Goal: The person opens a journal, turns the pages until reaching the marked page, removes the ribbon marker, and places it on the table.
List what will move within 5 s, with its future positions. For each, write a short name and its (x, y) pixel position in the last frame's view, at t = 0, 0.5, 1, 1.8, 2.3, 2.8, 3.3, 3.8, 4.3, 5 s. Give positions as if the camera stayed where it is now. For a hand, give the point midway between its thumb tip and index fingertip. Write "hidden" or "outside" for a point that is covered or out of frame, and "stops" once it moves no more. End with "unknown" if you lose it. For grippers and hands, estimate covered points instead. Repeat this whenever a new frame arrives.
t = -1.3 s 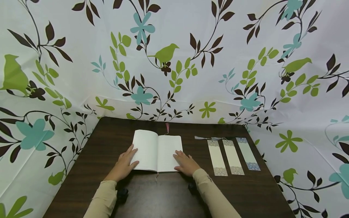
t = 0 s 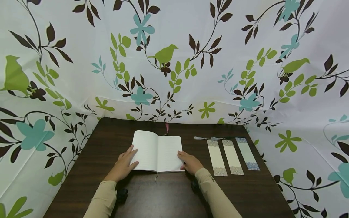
right hand: (177, 164) (177, 163) (178, 154) (152, 169) (149, 175) (154, 170) (171, 167) (177, 164) (176, 164) (178, 155)

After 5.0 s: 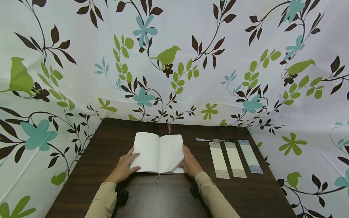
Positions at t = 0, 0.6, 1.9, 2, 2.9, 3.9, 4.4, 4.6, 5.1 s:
left hand: (137, 163) (137, 164) (137, 161) (137, 162) (136, 162) (136, 163) (136, 163) (136, 162) (131, 155)
right hand: (180, 157) (169, 158) (158, 175) (159, 174) (178, 167) (178, 167) (175, 160) (173, 156) (153, 170)

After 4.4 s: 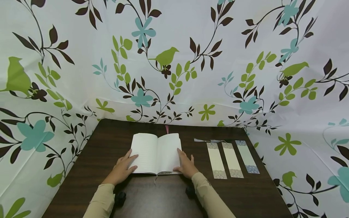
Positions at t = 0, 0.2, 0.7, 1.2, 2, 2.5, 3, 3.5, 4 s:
journal with white pages: (157, 155) (157, 155) (157, 155) (157, 155) (157, 155) (157, 154) (157, 155) (157, 155) (165, 154)
cream bookmark with pink tassel: (167, 130) (167, 130) (167, 130) (164, 153) (185, 154) (193, 157) stops
left hand: (134, 163) (134, 163) (129, 156) (132, 160) (133, 162) (133, 162) (133, 162) (134, 162) (156, 151)
right hand: (173, 161) (171, 156) (151, 171) (151, 171) (179, 165) (189, 169) (189, 166) (178, 168) (178, 167)

